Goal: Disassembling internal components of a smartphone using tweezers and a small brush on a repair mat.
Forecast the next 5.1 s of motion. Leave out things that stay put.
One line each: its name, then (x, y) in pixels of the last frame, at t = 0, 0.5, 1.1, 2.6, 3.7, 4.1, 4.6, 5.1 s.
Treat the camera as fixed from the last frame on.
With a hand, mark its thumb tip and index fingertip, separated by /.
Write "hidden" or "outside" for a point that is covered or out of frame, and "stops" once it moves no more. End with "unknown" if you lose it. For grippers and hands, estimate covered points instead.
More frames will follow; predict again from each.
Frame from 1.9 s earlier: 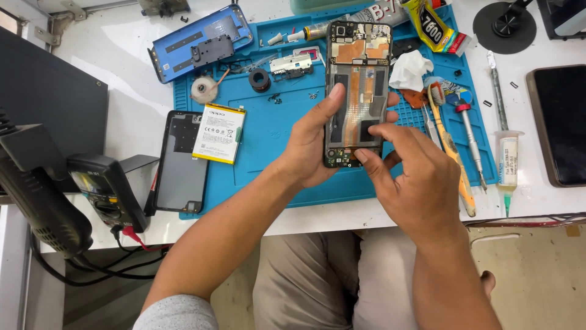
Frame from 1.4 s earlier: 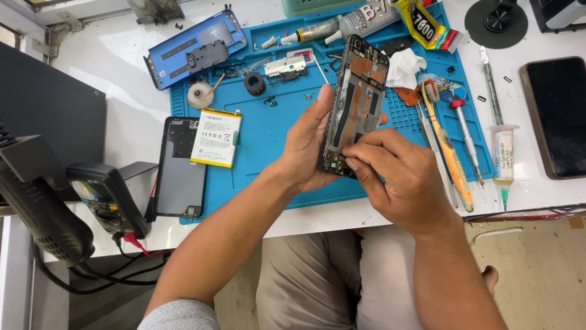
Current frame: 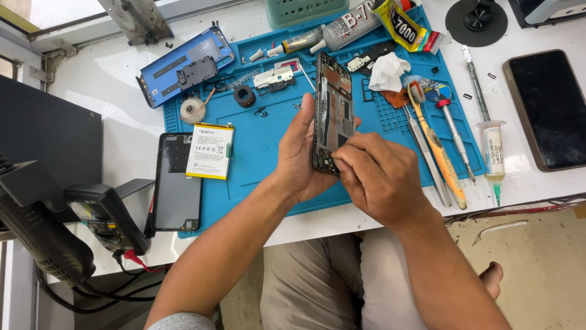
opened smartphone chassis: (334, 113) (336, 113) (344, 113) (328, 107) (322, 104) stops
left hand: (305, 97)/(353, 117) (308, 104)/(357, 118) (308, 103)/(368, 116) (333, 130)/(319, 80) (333, 140)/(309, 81) (328, 136)/(308, 79) (323, 132)/(313, 79) (310, 123)/(320, 83)
right hand: (341, 158)/(339, 154) (345, 154)/(339, 152) (343, 153)/(337, 153) (338, 162)/(337, 166) (338, 160)/(336, 169) (336, 159)/(332, 167) stops

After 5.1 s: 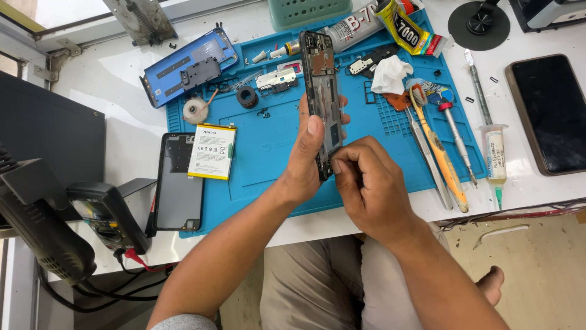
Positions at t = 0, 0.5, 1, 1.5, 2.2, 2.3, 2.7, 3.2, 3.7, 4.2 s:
opened smartphone chassis: (322, 105) (323, 105) (329, 104) (334, 109) (334, 109) (331, 109) (304, 101) (300, 102) (293, 101) (307, 100)
metal tweezers: (428, 158) (428, 158) (428, 158) (428, 158) (428, 158) (428, 158) (428, 158) (417, 135) (408, 135) (384, 160)
left hand: (313, 125)/(323, 85) (311, 122)/(328, 88) (299, 108)/(346, 95) (301, 91)/(369, 100) (303, 92)/(367, 102) (302, 92)/(364, 101) (303, 101)/(316, 83) (307, 107)/(306, 82) (293, 105)/(300, 77) (305, 103)/(322, 77)
right hand: (340, 158)/(334, 166) (340, 157)/(334, 165) (341, 159)/(332, 163) (334, 178)/(335, 163) (344, 164)/(338, 155) (343, 165)/(337, 156) (395, 139)/(393, 132) (417, 143)/(421, 132) (410, 140)/(419, 142) (385, 147)/(388, 140)

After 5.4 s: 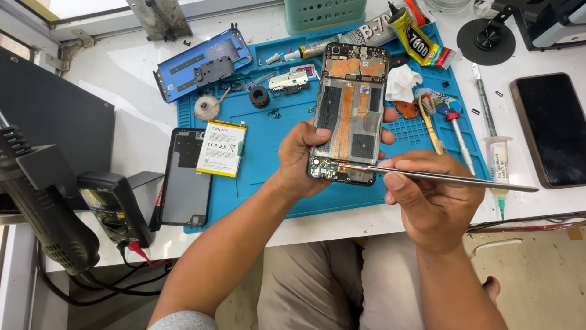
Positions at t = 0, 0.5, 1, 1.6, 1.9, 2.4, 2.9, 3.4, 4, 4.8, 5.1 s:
opened smartphone chassis: (349, 114) (350, 114) (353, 113) (343, 110) (344, 111) (344, 111) (341, 106) (344, 107) (338, 102) (333, 100) (332, 101)
metal tweezers: (441, 177) (437, 185) (435, 180) (422, 174) (421, 174) (421, 172) (438, 179) (425, 177) (407, 173) stops
left hand: (327, 133)/(380, 100) (331, 133)/(379, 101) (340, 134)/(377, 113) (325, 128)/(373, 99) (326, 129)/(375, 98) (325, 130)/(375, 96) (329, 132)/(368, 96) (331, 132)/(373, 104) (326, 116)/(365, 101) (319, 111)/(360, 91) (318, 111)/(359, 89)
right hand: (393, 177)/(401, 168) (389, 180)/(400, 173) (384, 177)/(391, 170) (383, 175)/(391, 165) (384, 175)/(390, 165) (386, 174)/(391, 164) (407, 180)/(418, 166) (391, 178)/(404, 165) (382, 172)/(395, 163) (381, 167)/(398, 166) (381, 167)/(398, 166)

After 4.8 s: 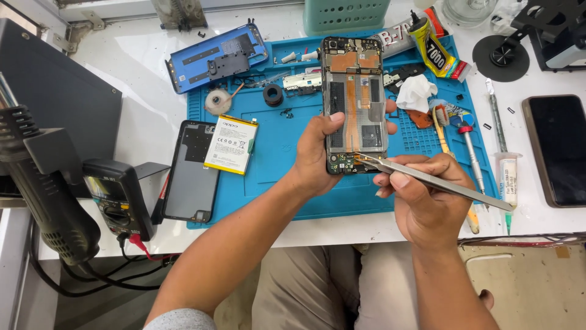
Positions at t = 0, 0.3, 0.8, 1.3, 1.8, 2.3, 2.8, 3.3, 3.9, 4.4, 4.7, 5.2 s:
left hand: (340, 114)/(382, 97) (340, 114)/(381, 95) (338, 113)/(379, 94) (335, 112)/(373, 92) (336, 111)/(377, 95) (337, 112)/(380, 98) (338, 109)/(386, 97) (342, 108)/(391, 101) (348, 107)/(390, 101) (345, 104)/(391, 102) (345, 105)/(388, 104) (345, 106)/(385, 110)
right hand: (398, 175)/(415, 175) (398, 175)/(415, 175) (399, 175)/(415, 177) (391, 174)/(404, 179) (388, 172)/(398, 175) (388, 174)/(400, 177) (387, 176)/(402, 176) (392, 176)/(407, 176) (409, 174)/(426, 177) (394, 177)/(410, 181) (392, 177)/(407, 182) (389, 177)/(403, 184)

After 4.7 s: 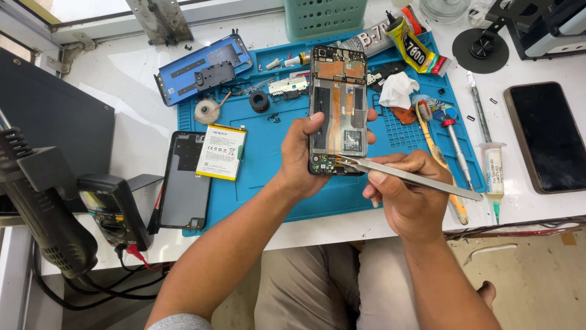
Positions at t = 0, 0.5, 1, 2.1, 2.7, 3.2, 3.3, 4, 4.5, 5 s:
left hand: (322, 108)/(365, 103) (322, 109)/(362, 110) (326, 110)/(365, 110) (322, 106)/(361, 108) (320, 111)/(365, 114) (320, 107)/(366, 111) (321, 108)/(368, 109) (324, 110)/(367, 109) (324, 113)/(371, 123) (324, 109)/(373, 116)

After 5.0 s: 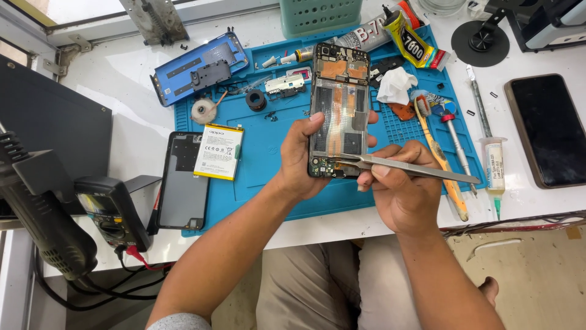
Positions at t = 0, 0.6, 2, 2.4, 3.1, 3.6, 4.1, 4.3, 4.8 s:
metal tweezers: (405, 167) (406, 170) (396, 174) (402, 171) (402, 164) (411, 162) (439, 170) (423, 176) (394, 180)
left hand: (318, 107)/(368, 113) (319, 107)/(365, 112) (314, 103)/(365, 113) (314, 105)/(364, 109) (318, 104)/(364, 108) (318, 106)/(363, 107) (333, 118)/(360, 107) (337, 123)/(360, 107) (343, 125)/(365, 107)
right hand: (376, 169)/(394, 170) (372, 170)/(391, 174) (364, 172)/(379, 175) (370, 168)/(386, 171) (380, 165)/(393, 164) (390, 164)/(402, 163) (407, 205)/(395, 187) (372, 188)/(361, 187) (351, 177)/(347, 169)

